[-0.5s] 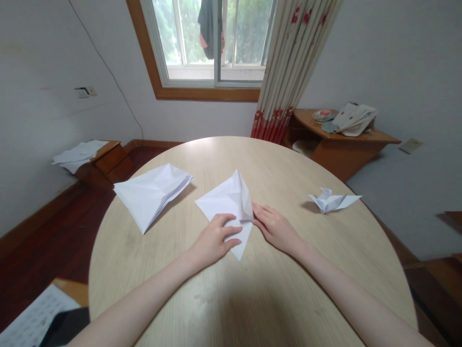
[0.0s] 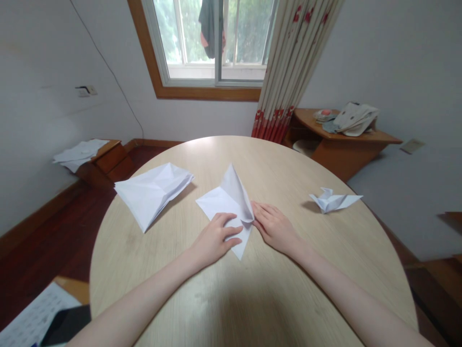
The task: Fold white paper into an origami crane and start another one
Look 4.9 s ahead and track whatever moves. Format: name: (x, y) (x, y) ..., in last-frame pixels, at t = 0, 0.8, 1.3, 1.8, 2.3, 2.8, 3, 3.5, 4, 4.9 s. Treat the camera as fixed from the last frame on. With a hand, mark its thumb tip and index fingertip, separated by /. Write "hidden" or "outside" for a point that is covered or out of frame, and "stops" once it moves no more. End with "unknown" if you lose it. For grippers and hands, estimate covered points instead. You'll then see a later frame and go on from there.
white square origami sheet: (232, 206) (234, 203) (235, 203) (236, 202) (234, 204) (237, 205) (235, 204) (233, 209) (231, 210) (220, 218)
left hand: (239, 240)/(244, 231) (238, 238)/(241, 230) (234, 232)/(237, 225) (236, 236)/(243, 224) (245, 267)/(243, 228) (238, 235)/(240, 234) (228, 221)/(219, 236) (224, 213)/(216, 228) (214, 209)/(210, 211) (229, 234)/(227, 237)
right hand: (254, 220)/(246, 208) (260, 216)/(262, 192) (263, 221)/(246, 214) (261, 226)/(246, 215) (258, 229)/(245, 221) (255, 226)/(252, 225) (254, 226)/(251, 227) (253, 221)/(259, 228) (254, 226)/(259, 234) (243, 240)/(248, 245)

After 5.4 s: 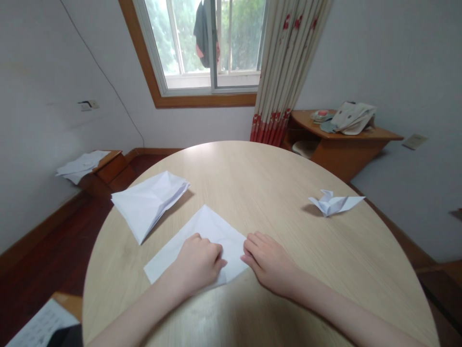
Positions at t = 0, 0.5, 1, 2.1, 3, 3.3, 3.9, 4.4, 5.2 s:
white square origami sheet: (204, 247) (202, 275) (211, 289) (213, 287) (215, 286) (214, 285) (214, 290) stops
left hand: (222, 258)/(215, 267) (227, 270)/(221, 279) (241, 278)/(234, 281) (240, 280)/(234, 278) (239, 283)/(233, 276) (236, 281)/(231, 274) (234, 281)/(229, 274) stops
right hand: (244, 254)/(248, 259) (247, 256)/(252, 262) (249, 258)/(255, 262) (256, 243)/(263, 246) (257, 253)/(257, 244) (261, 245)/(261, 242) (253, 285)/(263, 290) (253, 290)/(263, 295) (263, 245)/(277, 259)

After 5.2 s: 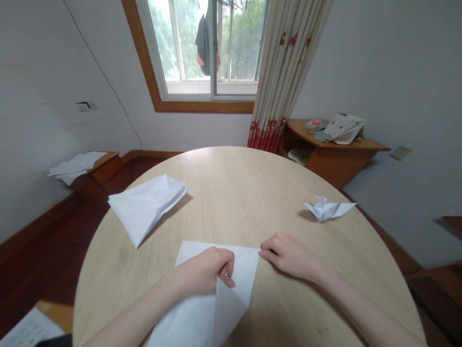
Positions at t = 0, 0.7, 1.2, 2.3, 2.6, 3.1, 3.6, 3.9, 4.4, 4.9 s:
white square origami sheet: (211, 295) (210, 300) (213, 296) (216, 230) (224, 223) (235, 222) (239, 223) (241, 223) (240, 221) (237, 221)
left hand: (230, 286)/(225, 279) (228, 287)/(226, 279) (231, 301)/(227, 273) (229, 261)/(225, 236) (225, 248)/(224, 228) (219, 240)/(224, 230) (219, 239)/(222, 241) (227, 246)/(230, 244) (223, 241)/(227, 226) (204, 234)/(221, 222)
right hand: (260, 250)/(273, 264) (256, 241)/(268, 256) (250, 258)/(255, 255) (250, 250)/(238, 235) (250, 250)/(240, 238) (250, 258)/(239, 250) (247, 269)/(234, 249) (244, 256)/(241, 235) (247, 262)/(235, 244) (250, 289)/(233, 238)

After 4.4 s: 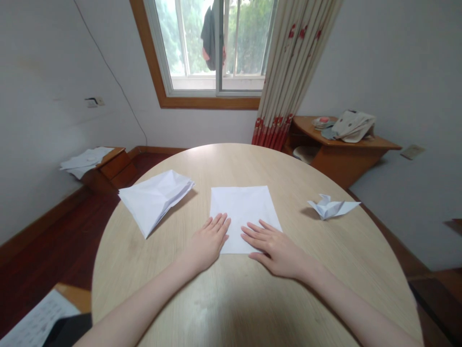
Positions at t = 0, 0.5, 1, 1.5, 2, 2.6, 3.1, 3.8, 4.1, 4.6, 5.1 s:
white square origami sheet: (244, 216) (241, 216) (237, 215) (239, 215) (243, 214) (245, 213) (246, 216) (248, 213) (251, 215) (255, 219) (256, 218)
left hand: (227, 235)/(230, 221) (208, 228)/(225, 216) (205, 226)/(222, 214) (223, 228)/(224, 215) (235, 241)/(239, 232) (228, 226)/(224, 235) (226, 225)/(224, 236) (229, 232)/(225, 240) (235, 241)/(230, 246) (239, 252)/(235, 256) (234, 248)/(226, 249)
right hand: (250, 255)/(238, 238) (252, 280)/(237, 232) (258, 283)/(240, 228) (263, 241)/(240, 236) (256, 236)/(252, 237) (268, 214)/(276, 229) (268, 213)/(271, 228) (278, 211)/(277, 208) (258, 238)/(244, 229) (259, 240)/(252, 244) (255, 238)/(253, 244)

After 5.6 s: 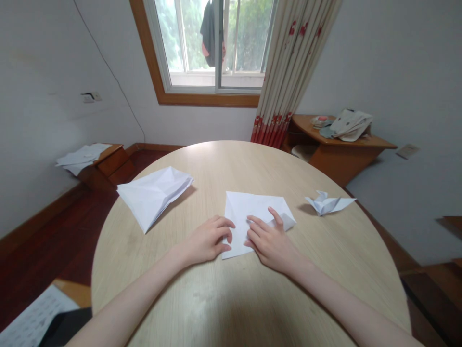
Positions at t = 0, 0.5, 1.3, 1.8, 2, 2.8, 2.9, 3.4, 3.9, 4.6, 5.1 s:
white square origami sheet: (253, 214) (252, 216) (246, 220) (244, 224) stops
left hand: (230, 247)/(230, 246) (237, 260)/(233, 248) (250, 278)/(241, 257) (245, 288)/(255, 258) (247, 288)/(254, 262) (246, 289)/(251, 260) (247, 289)/(252, 260) (246, 290)/(251, 259) (246, 291)/(251, 259) (247, 290)/(252, 259) (248, 286)/(252, 259)
right hand: (246, 239)/(250, 240) (252, 237)/(251, 240) (264, 237)/(255, 241) (265, 241)/(254, 244) (266, 240)/(255, 245) (264, 240)/(253, 244) (263, 239)/(253, 244) (264, 241)/(253, 245) (268, 239)/(264, 235) (254, 274)/(267, 290) (260, 266)/(274, 282)

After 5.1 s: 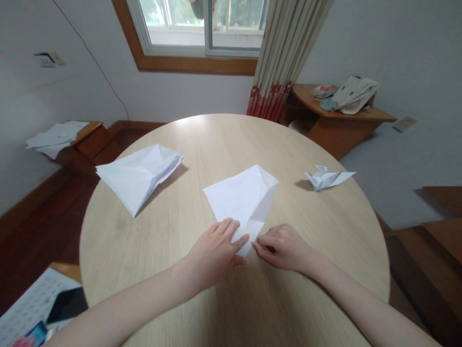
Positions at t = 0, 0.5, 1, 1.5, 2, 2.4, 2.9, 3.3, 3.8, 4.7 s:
left hand: (244, 260)/(248, 235) (244, 261)/(248, 236) (243, 262)/(247, 236) (244, 261)/(248, 236) (233, 255)/(248, 236) (231, 255)/(248, 236) (231, 255)/(250, 236) (227, 246)/(249, 238) (228, 245)/(249, 238) (229, 240)/(249, 238)
right hand: (255, 241)/(269, 255) (258, 234)/(272, 248) (263, 225)/(276, 238) (259, 233)/(273, 247) (250, 254)/(261, 266) (243, 269)/(258, 280) (263, 223)/(275, 234) (255, 236)/(269, 249) (243, 261)/(256, 273) (268, 227)/(267, 237)

